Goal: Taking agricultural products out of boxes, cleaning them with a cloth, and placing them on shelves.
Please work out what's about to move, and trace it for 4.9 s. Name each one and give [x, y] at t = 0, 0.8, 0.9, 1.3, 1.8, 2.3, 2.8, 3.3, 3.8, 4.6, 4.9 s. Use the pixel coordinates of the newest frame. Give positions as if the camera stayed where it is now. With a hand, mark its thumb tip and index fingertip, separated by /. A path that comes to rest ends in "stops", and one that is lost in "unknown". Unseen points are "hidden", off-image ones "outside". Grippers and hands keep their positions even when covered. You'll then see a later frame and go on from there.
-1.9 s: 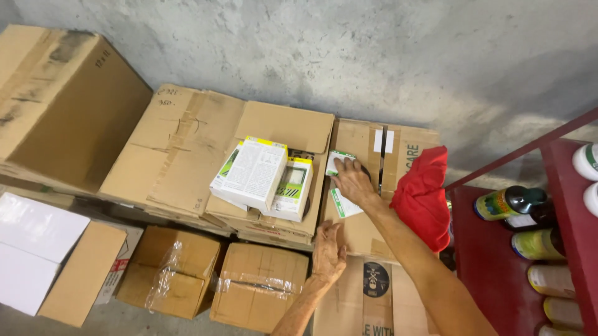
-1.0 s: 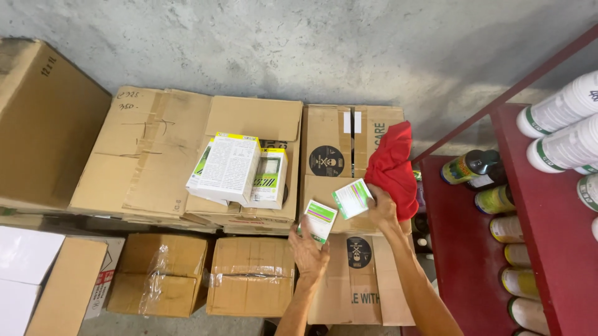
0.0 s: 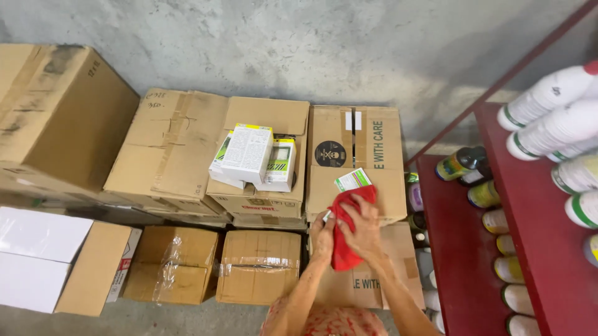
small white and green box: [328, 217] [352, 234] [357, 235] [343, 241] [352, 190] [339, 188] [332, 191] [324, 202] [339, 216] [336, 222] [323, 219]
small white and green box: [353, 182] [353, 182] [353, 182] [353, 182] [353, 182] [353, 182] [353, 182] [355, 187] [358, 192] [342, 194] [332, 185]
red cloth: [351, 227] [357, 269] [361, 260] [385, 256] [409, 197] [377, 186] [373, 191] [370, 175] [379, 191] [358, 171] [385, 157]
left hand: [330, 213]/[329, 209] [368, 232]/[338, 206] [372, 239]/[350, 210] [340, 233]/[342, 221] [343, 182]/[340, 183] [325, 184]/[331, 182] [314, 187]/[325, 184] [310, 202]/[318, 199] [325, 210]/[330, 203] [319, 209]/[331, 202] [306, 208]/[319, 198]
right hand: [349, 216]/[356, 201] [369, 239]/[365, 223] [372, 235]/[371, 219] [392, 230]/[392, 223] [421, 175]/[421, 170] [355, 198]/[354, 170] [362, 189]/[366, 172] [355, 209]/[348, 170] [368, 191]/[368, 179] [362, 184]/[361, 173] [367, 200]/[368, 176]

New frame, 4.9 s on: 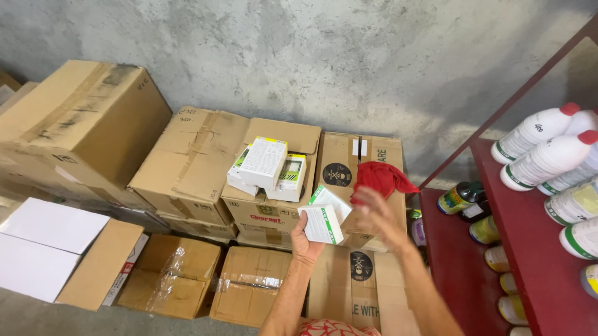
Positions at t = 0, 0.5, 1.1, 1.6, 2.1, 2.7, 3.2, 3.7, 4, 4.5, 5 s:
small white and green box: [320, 224] [346, 221] [345, 226] [351, 242] [360, 269] outside outside outside outside hidden hidden
small white and green box: [330, 203] [398, 225] [403, 245] [392, 252] [378, 280] [444, 328] outside outside outside hidden hidden
left hand: [305, 213]/[317, 206] [330, 202]/[345, 202] [332, 213]/[339, 208] [341, 226]/[348, 205] [379, 274]/[399, 251] outside/[446, 291] outside outside outside unknown
right hand: [359, 206]/[362, 187] [409, 228]/[408, 219] [413, 258]/[427, 240] [402, 261]/[418, 246] [399, 272]/[388, 257] outside outside outside outside unknown

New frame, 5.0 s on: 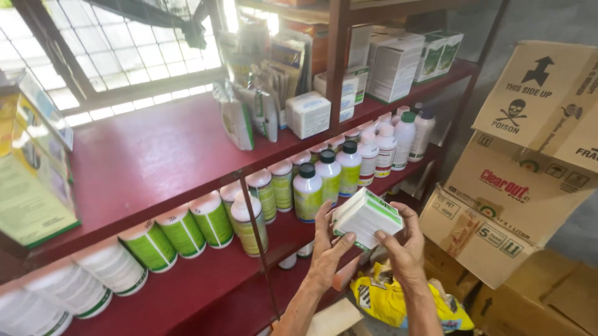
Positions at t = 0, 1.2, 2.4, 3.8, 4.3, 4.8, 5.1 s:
small white and green box: [365, 223] [394, 87] [398, 73] hidden hidden hidden hidden
small white and green box: [373, 214] [386, 80] [389, 66] hidden hidden hidden hidden
left hand: [353, 232]/[335, 203] [393, 143]/[391, 110] [350, 138]/[338, 107] outside unknown
right hand: [379, 232]/[393, 203] [397, 97]/[395, 78] [389, 118]/[404, 94] outside outside outside outside

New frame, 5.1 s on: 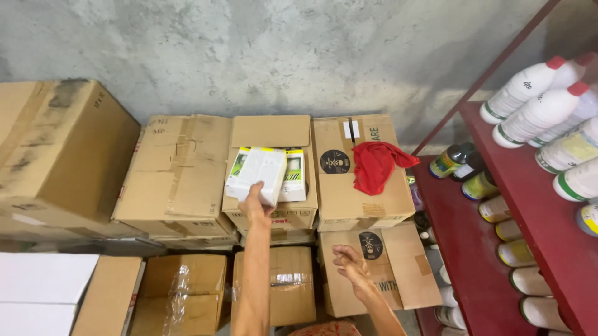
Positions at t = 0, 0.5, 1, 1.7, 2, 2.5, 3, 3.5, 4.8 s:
red cloth: [377, 165] [379, 159] [391, 169] [353, 171] [389, 186] [386, 172] [390, 185] [357, 175] [379, 185]
white product box with yellow edge: [261, 175] [330, 202] [345, 183] [341, 183] [357, 179] [367, 178] [369, 182] [344, 183] [359, 173]
left hand: [262, 184]/[256, 187] [319, 214]/[303, 208] [339, 192]/[328, 192] [336, 192]/[329, 191] [354, 192]/[331, 176] [364, 196]/[354, 169] [377, 188]/[332, 172] [352, 201]/[329, 167] [366, 186]/[341, 161]
right hand: [340, 253]/[336, 248] [365, 169]/[373, 144] [393, 168]/[394, 155] [353, 167]/[352, 158] [390, 171]/[390, 164] [372, 164]/[371, 158] [394, 173]/[391, 168] [349, 173]/[345, 164] [381, 168]/[377, 165]

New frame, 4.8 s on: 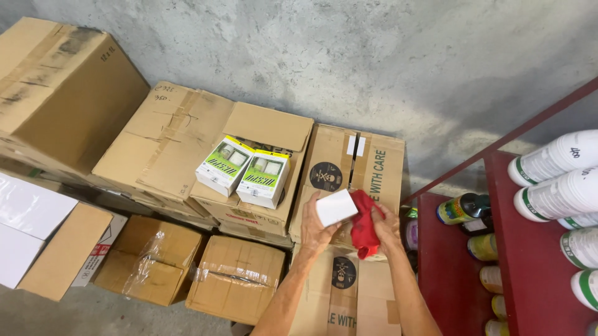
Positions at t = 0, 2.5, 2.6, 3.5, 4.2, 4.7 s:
white product box with yellow edge: [336, 208] outside outside hidden hidden hidden
right hand: [372, 207]/[369, 201] outside outside unknown

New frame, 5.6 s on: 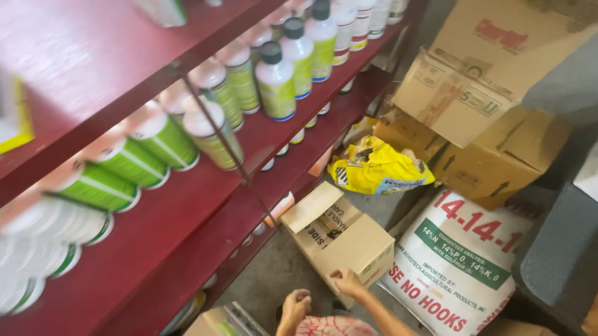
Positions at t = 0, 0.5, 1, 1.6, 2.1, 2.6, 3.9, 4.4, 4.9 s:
open Clearout cardboard carton: [338, 241] [349, 240] [344, 243] [365, 302] [379, 335] [373, 290] outside outside outside
left hand: [308, 294]/[308, 288] [318, 278]/[317, 280] [342, 273]/[335, 277] [320, 312]/[325, 319] [318, 312]/[324, 325] [307, 295]/[316, 306] outside outside outside
right hand: [337, 275]/[331, 268] [395, 246]/[403, 239] [394, 240]/[401, 238] [384, 258]/[390, 261] [422, 301]/[430, 308] [394, 243]/[404, 249] [252, 331]/[266, 303] unknown

